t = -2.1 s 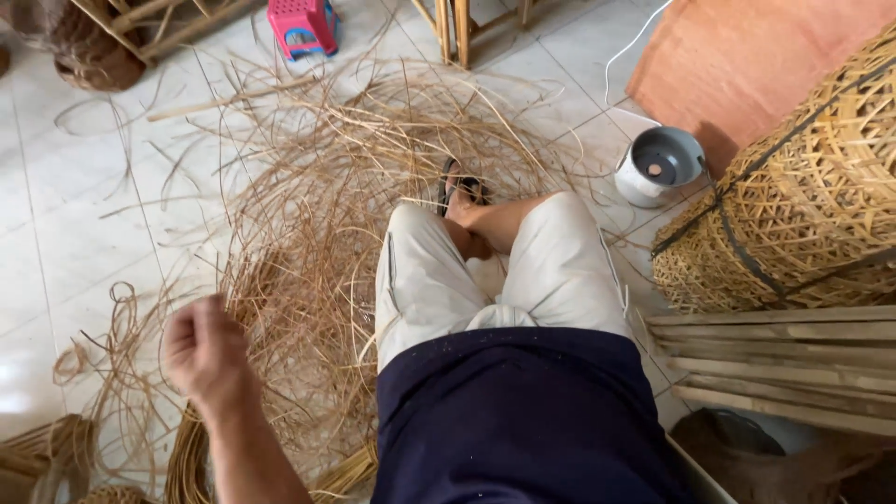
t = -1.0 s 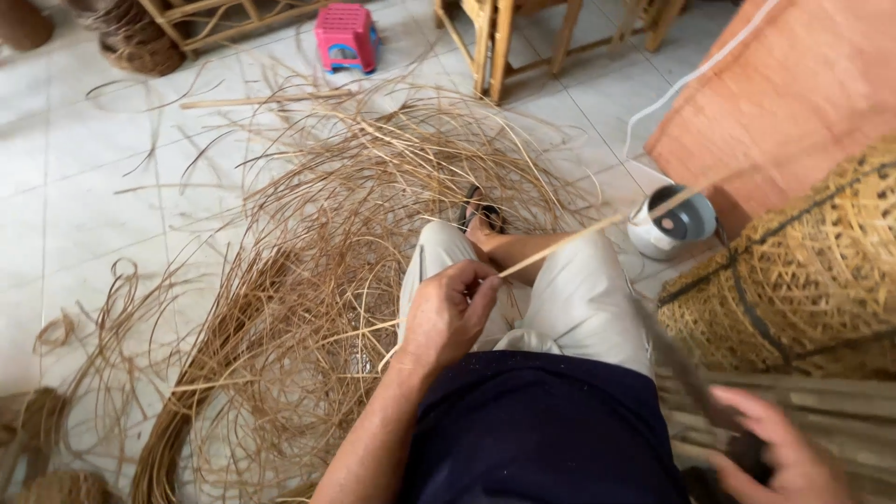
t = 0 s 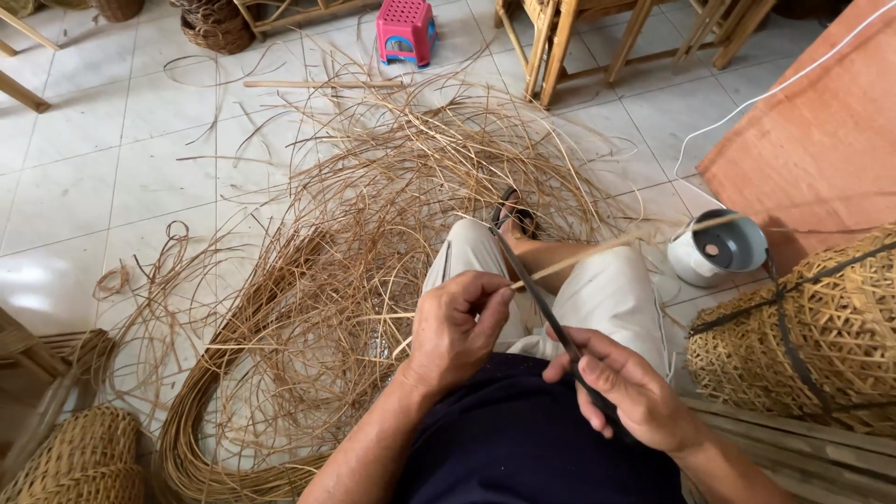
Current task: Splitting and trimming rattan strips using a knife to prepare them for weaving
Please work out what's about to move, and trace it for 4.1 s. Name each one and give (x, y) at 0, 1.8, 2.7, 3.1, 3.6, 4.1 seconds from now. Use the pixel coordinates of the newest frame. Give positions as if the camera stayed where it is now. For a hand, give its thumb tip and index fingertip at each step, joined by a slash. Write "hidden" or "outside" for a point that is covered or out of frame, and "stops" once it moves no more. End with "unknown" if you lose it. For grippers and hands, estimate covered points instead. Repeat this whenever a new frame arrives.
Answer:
long pale rattan strip: (515, 284) (558, 318) (560, 373) (555, 378) (557, 361) (539, 346)
left hand: (505, 294)/(509, 290) (553, 315)/(536, 319) (544, 369)/(543, 376) (537, 374)/(544, 370) (566, 376)/(548, 339) (541, 358)/(541, 356)

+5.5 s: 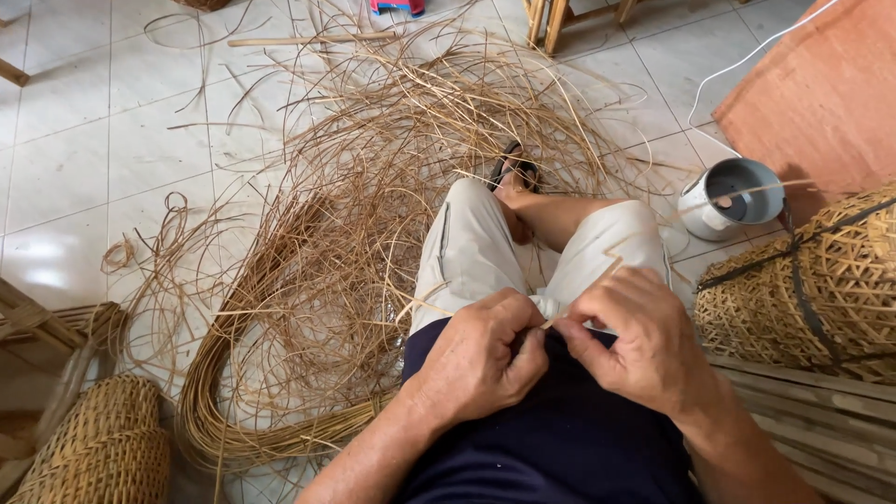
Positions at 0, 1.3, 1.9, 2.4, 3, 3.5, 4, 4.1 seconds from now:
long pale rattan strip: (549, 323) (543, 318) (545, 327) (546, 322) (534, 337) (600, 313) (571, 293) (561, 290)
left hand: (537, 335)/(533, 338) (542, 356)/(534, 360) (544, 357)/(533, 363) (544, 359)/(531, 365) (513, 350)/(508, 352) (595, 305)/(558, 301) (536, 271)/(540, 294) (520, 259)/(516, 287)
right hand: (556, 321)/(581, 324) (557, 355)/(565, 356) (547, 357)/(561, 360) (560, 354)/(567, 357) (726, 277)/(715, 260) (612, 328)/(599, 307) (614, 312)/(603, 287) (622, 308)/(609, 286)

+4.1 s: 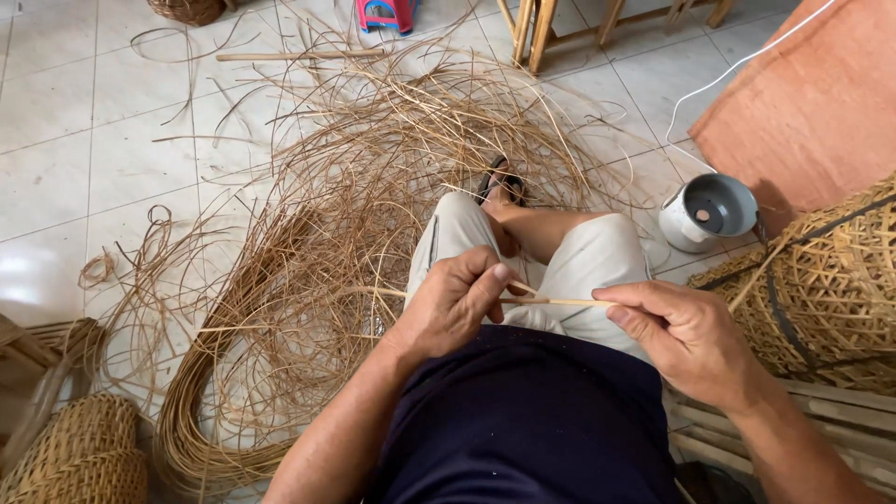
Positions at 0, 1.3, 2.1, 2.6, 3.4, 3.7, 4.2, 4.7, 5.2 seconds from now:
long pale rattan strip: (549, 301) (547, 285) (569, 264) (570, 277) (571, 270) (571, 269) (574, 287) (535, 277) (606, 274)
left hand: (509, 271)/(505, 299) (556, 300)/(530, 269) (555, 227)/(550, 240) (554, 261)/(548, 263) (568, 257)/(544, 275) (551, 206)/(565, 245) (571, 267)/(550, 271) (487, 224)/(479, 264) (593, 263)/(571, 264)
right hand: (608, 318)/(595, 296) (601, 299)/(585, 315) (603, 283)/(577, 294) (605, 293)/(570, 309) (573, 305)/(575, 297) (595, 282)/(598, 277) (594, 290)/(590, 302) (620, 294)/(620, 287) (651, 286)/(611, 295)

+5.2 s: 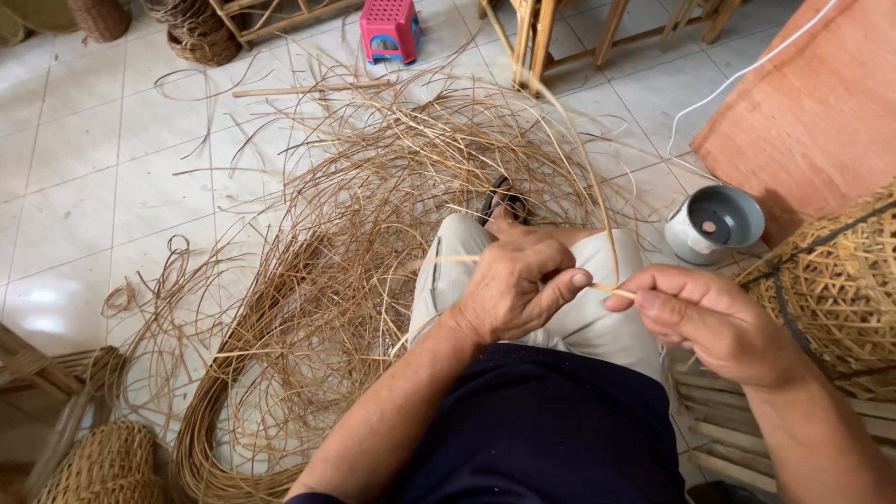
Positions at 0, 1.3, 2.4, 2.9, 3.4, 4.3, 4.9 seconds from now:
long pale rattan strip: (599, 288) (565, 341) (561, 311) (555, 283) (566, 290) (592, 314) (587, 319)
left hand: (584, 278)/(564, 280) (550, 339)/(555, 337) (548, 321)/(558, 320) (545, 293)/(554, 291) (557, 296)/(554, 307) (582, 317)/(583, 328) (575, 322)/(565, 336)
right hand: (644, 299)/(607, 309) (610, 364)/(567, 352) unknown

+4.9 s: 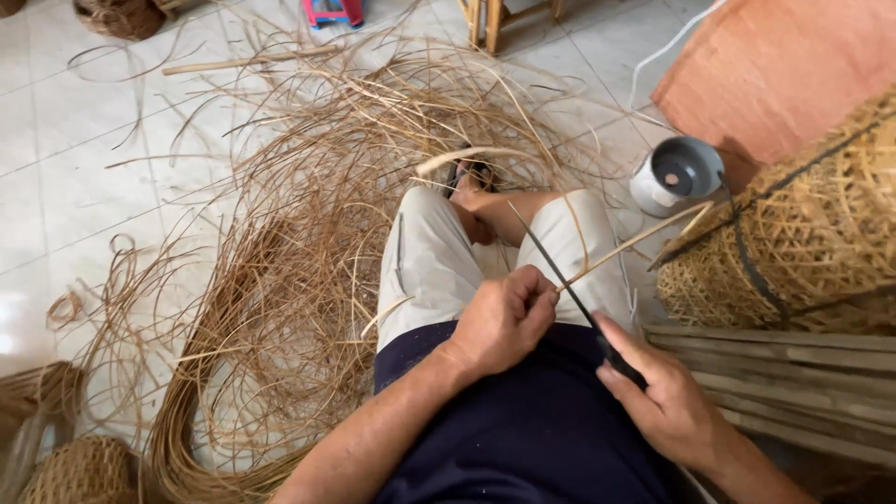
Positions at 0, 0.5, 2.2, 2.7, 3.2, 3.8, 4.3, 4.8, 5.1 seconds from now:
long pale rattan strip: (560, 288) (531, 285) (525, 272) (502, 314) (510, 329) (506, 333) (508, 350) stops
left hand: (548, 293)/(538, 307) (543, 282)/(535, 296) (516, 277)/(518, 282) (488, 321)/(484, 332) (500, 330)/(508, 336) (500, 344)/(504, 346) (507, 362)/(508, 365) (500, 355)/(504, 357) (498, 365)/(498, 367)
right hand: (606, 376)/(598, 321) (599, 377)/(592, 322) (722, 353)/(700, 336) (527, 304)/(519, 314) (532, 316)/(522, 326) (517, 322)/(503, 326) (514, 341)/(499, 352) (520, 338)/(515, 340) (525, 345)/(542, 355)

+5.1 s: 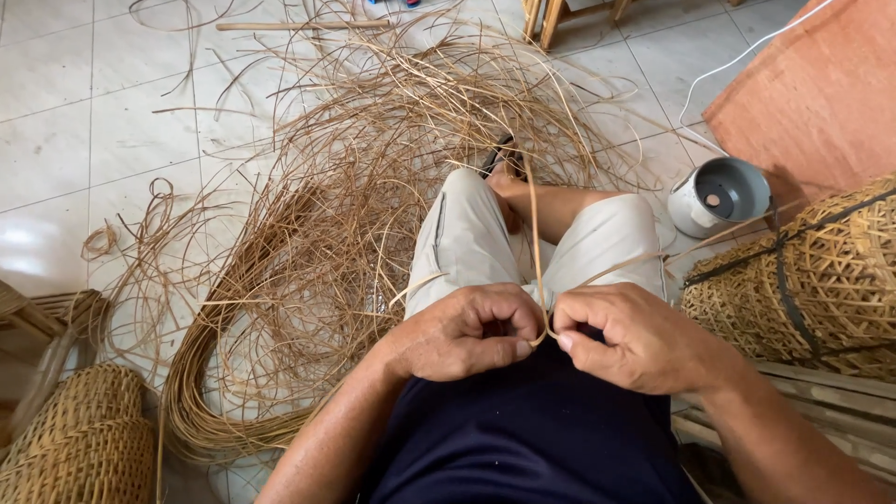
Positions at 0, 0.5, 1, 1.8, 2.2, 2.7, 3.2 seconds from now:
long pale rattan strip: (542, 335) (526, 337) (520, 351) (455, 331) (521, 318) (570, 287) (517, 235)
left hand: (533, 349)/(532, 351) (516, 354)/(508, 356) (510, 362)/(501, 366) (440, 342)/(436, 347) (517, 325)/(508, 325) (563, 285)/(555, 270) (566, 301)/(556, 265)
right hand: (561, 333)/(576, 346) (543, 332)/(561, 350) (555, 344)/(566, 354) (647, 263)/(644, 285) (534, 299)/(519, 298) (593, 284)/(590, 315) (583, 290)/(579, 314)

